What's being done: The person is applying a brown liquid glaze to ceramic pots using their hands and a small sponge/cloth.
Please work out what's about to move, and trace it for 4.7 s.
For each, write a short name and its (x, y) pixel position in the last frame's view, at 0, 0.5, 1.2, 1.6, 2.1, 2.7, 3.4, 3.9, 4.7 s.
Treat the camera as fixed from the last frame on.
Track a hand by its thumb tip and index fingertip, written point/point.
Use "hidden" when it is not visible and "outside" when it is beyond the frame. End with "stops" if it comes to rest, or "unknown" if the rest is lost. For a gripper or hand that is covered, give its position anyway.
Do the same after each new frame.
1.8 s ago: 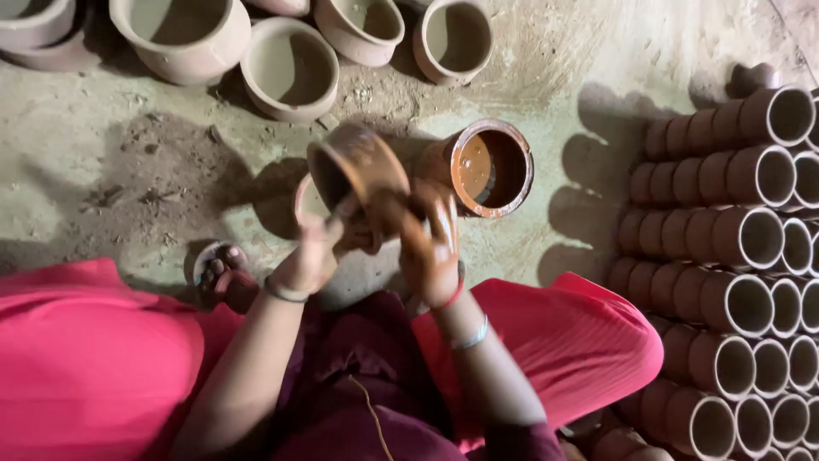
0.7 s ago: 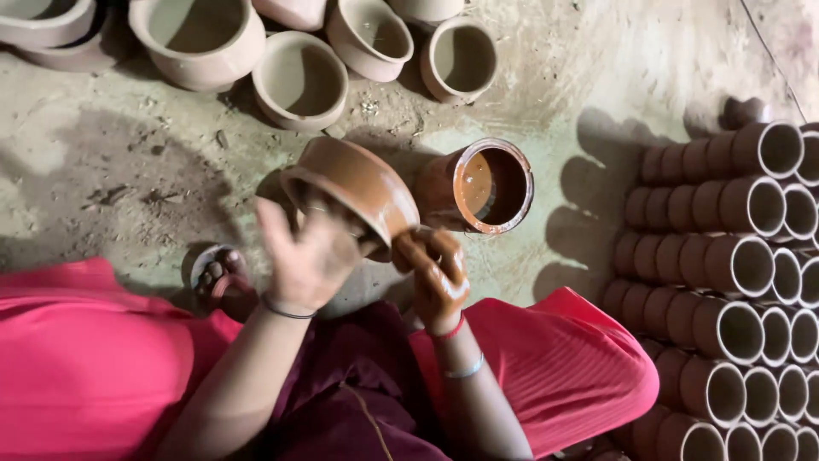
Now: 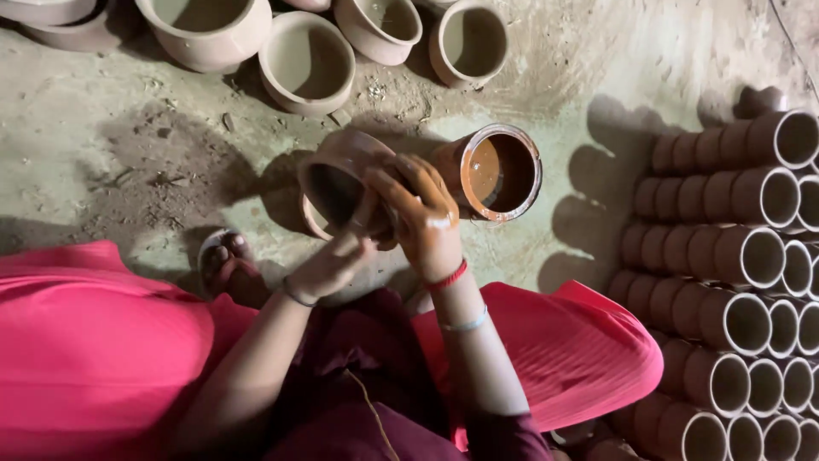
clay pot with brown glaze: (348, 182) (344, 184) (357, 213) (355, 209) (355, 209) (355, 209) (355, 209) (355, 208) (383, 157)
small glaze-soaked sponge: (393, 218) (387, 202) (406, 244) (393, 187) (369, 245) (355, 159) (316, 197) (407, 240) (418, 229)
left hand: (366, 242)/(375, 182) (342, 199)/(385, 205) (333, 174)/(350, 173) (479, 279)/(499, 254) (472, 316)/(496, 286) (480, 347)/(505, 310) (477, 354)/(513, 314) (483, 357)/(517, 325) (551, 388)/(571, 353)
right hand: (397, 201)/(380, 176) (401, 221)/(388, 198) (404, 236)/(407, 223) (386, 183)/(385, 169) (371, 262)/(357, 245) (364, 168)/(344, 157) (314, 199)/(308, 187) (390, 217)/(400, 236) (422, 202)/(413, 218)

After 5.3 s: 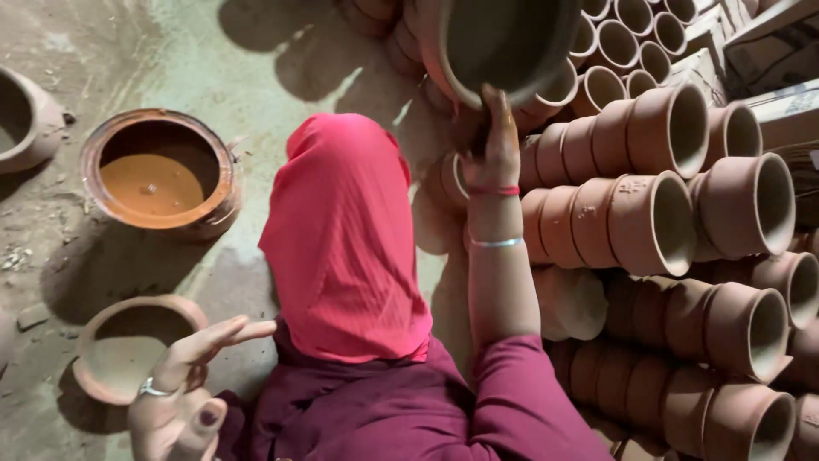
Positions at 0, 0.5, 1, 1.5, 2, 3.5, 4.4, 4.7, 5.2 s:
clay pot with brown glaze: (496, 38) (488, 164) (485, 173) (505, 168) hidden hidden hidden hidden hidden
round-bottomed clay pot: (22, 119) (22, 119) (22, 119) (22, 119) (22, 119) (22, 119) (49, 124) outside outside
small glaze-soaked sponge: (471, 128) (460, 211) (459, 214) (469, 196) (148, 61) (118, 133) (136, 137) (161, 154) (143, 181)
left hand: (214, 408)/(227, 329) (220, 386)/(223, 328) (219, 378)/(223, 325) (216, 324)/(227, 290) (239, 407)/(234, 409) (58, 164)/(30, 131) (32, 128)/(39, 130) outside outside
right hand: (495, 89)/(480, 89) (477, 185)/(473, 202) (475, 193)/(474, 214) (491, 170)/(468, 183) (135, 69)/(114, 31) (158, 145)/(115, 149) (171, 156)/(134, 155) (188, 170)/(177, 166) (172, 183)/(155, 184)

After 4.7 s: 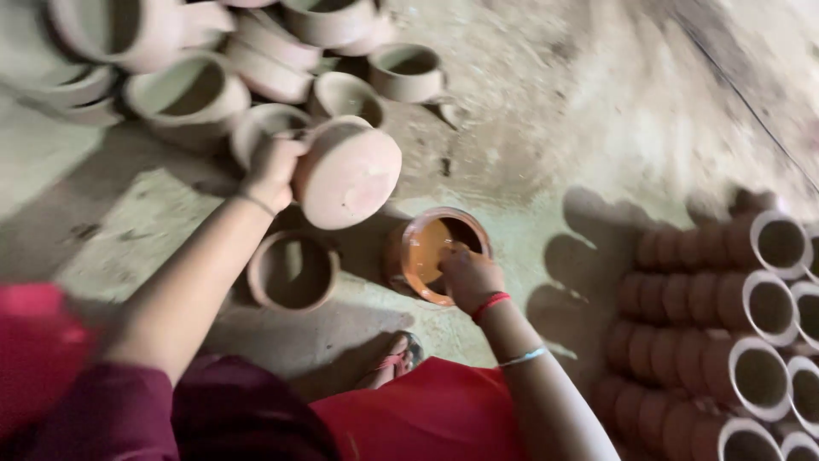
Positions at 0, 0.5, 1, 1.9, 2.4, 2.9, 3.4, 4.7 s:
round-bottomed clay pot: (347, 173) (181, 218) (233, 239) (275, 268) (257, 239) (255, 251) (274, 261) (297, 259)
small glaze-soaked sponge: (450, 255) (426, 247) (376, 263) (378, 202) (264, 275) (266, 266) (302, 243) (353, 257)
left hand: (309, 141)/(322, 133) (127, 245)/(149, 216) (176, 247)/(208, 226) (220, 249)/(248, 237) (181, 225)/(248, 213) (175, 240)/(254, 223) (196, 252)/(233, 240) (254, 251)/(256, 273)
right hand: (446, 275)/(445, 266) (430, 266)/(426, 255) (359, 280)/(372, 238) (372, 220)/(376, 185) (288, 287)/(257, 258) (276, 277)/(256, 258) (318, 263)/(296, 230) (360, 274)/(356, 252)

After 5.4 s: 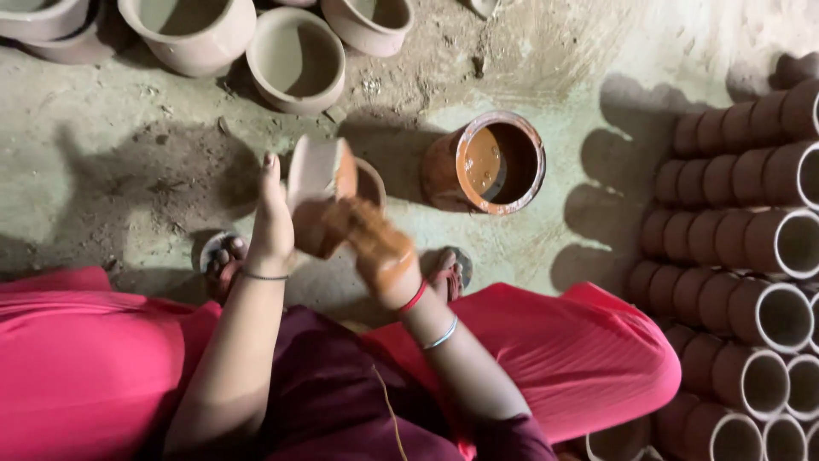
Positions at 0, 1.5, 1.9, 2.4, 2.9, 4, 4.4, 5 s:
round-bottomed clay pot: (321, 196) (352, 204) (319, 160) (334, 187) (310, 192) (312, 202) (308, 201) (308, 196)
small glaze-soaked sponge: (339, 218) (415, 192) (327, 214) (410, 164) (480, 166) (499, 157) (485, 138) (492, 174)
left hand: (266, 158)/(313, 147) (308, 189)/(334, 185) (249, 159)/(286, 143) (258, 178)/(290, 151) (237, 179)/(285, 155) (267, 169)/(292, 152) (261, 166)/(283, 152) (264, 160)/(302, 145)
right hand: (369, 242)/(345, 222) (413, 187)/(407, 165) (356, 229)/(334, 213) (422, 179)/(403, 143) (493, 178)/(494, 154) (503, 154)/(494, 152) (478, 154)/(481, 119) (505, 186)/(479, 181)

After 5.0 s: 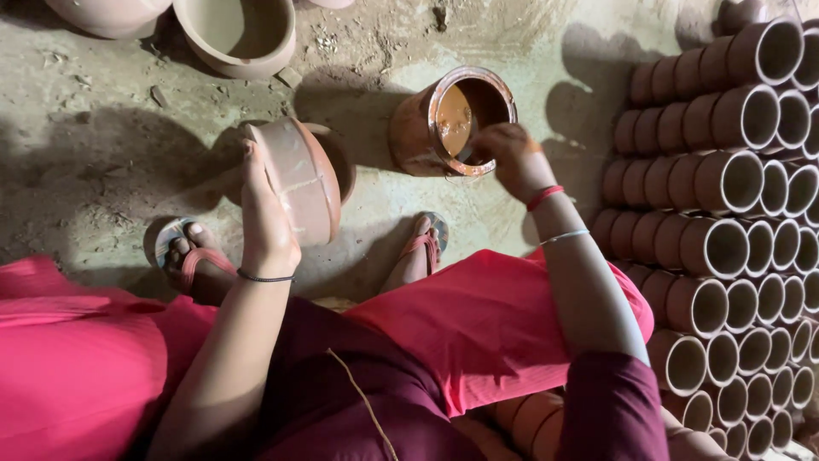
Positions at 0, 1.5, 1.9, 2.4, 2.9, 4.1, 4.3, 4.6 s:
round-bottomed clay pot: (294, 182) (310, 186) (309, 184) (310, 185) (311, 186) (348, 177) (341, 146) (334, 151)
small glaze-soaked sponge: (481, 147) (484, 119) (481, 120) (486, 118) (495, 118) (402, 168) (378, 182) hidden
left hand: (243, 146)/(281, 126) (260, 153)/(293, 137) (261, 147)/(293, 133) (261, 148)/(295, 132) (265, 148)/(297, 134) (375, 228)/(380, 171) (269, 162)/(345, 131) (369, 221)/(366, 155)
right hand: (494, 159)/(468, 155) (479, 126)/(484, 109) (491, 124)/(476, 116) (484, 129)/(481, 107) (492, 123)/(497, 107) (382, 175)/(367, 148) (386, 196)/(375, 176) (369, 169)/(353, 140)

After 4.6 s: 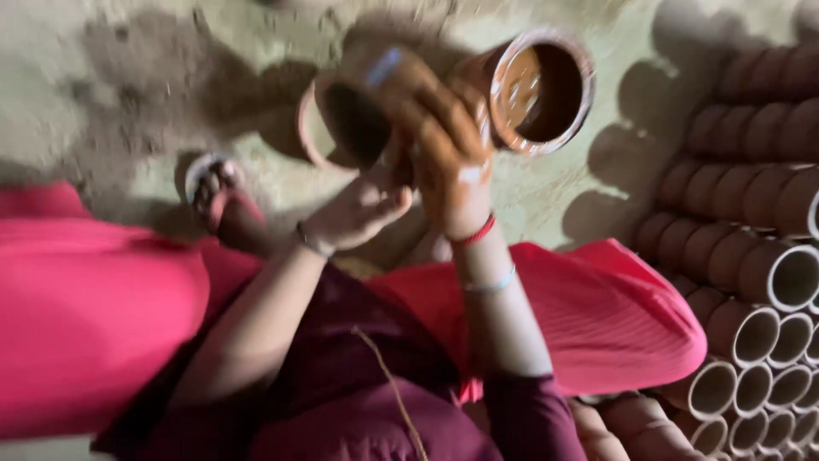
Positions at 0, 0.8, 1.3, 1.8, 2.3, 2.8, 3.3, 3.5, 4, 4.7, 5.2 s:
round-bottomed clay pot: (377, 109) (366, 108) (376, 123) (382, 114) (384, 112) (337, 102) (395, 149) (406, 165) (416, 169) (335, 122) (351, 127)
small glaze-soaked sponge: hidden hidden hidden hidden (436, 177) (525, 180) (482, 154) (457, 137) (431, 125) (399, 169) (426, 147)
left hand: (406, 198)/(411, 119) (380, 172)/(379, 106) (405, 207)/(410, 133) (379, 180)/(413, 128) (288, 130)/(356, 72) (227, 140)/(318, 75) (393, 240)/(408, 160) (388, 229)/(413, 166) (396, 218)/(420, 172) (311, 92)/(350, 73) (394, 93)/(401, 99)
right hand: (415, 137)/(404, 100) (419, 138)/(408, 113) (398, 148)/(382, 101) (416, 158)/(406, 128) (436, 191)/(430, 172) (515, 201)/(547, 168) (499, 162)/(494, 127) (463, 146)/(449, 115) (441, 141)/(422, 112) (397, 178)/(397, 151) (426, 144)/(432, 130)

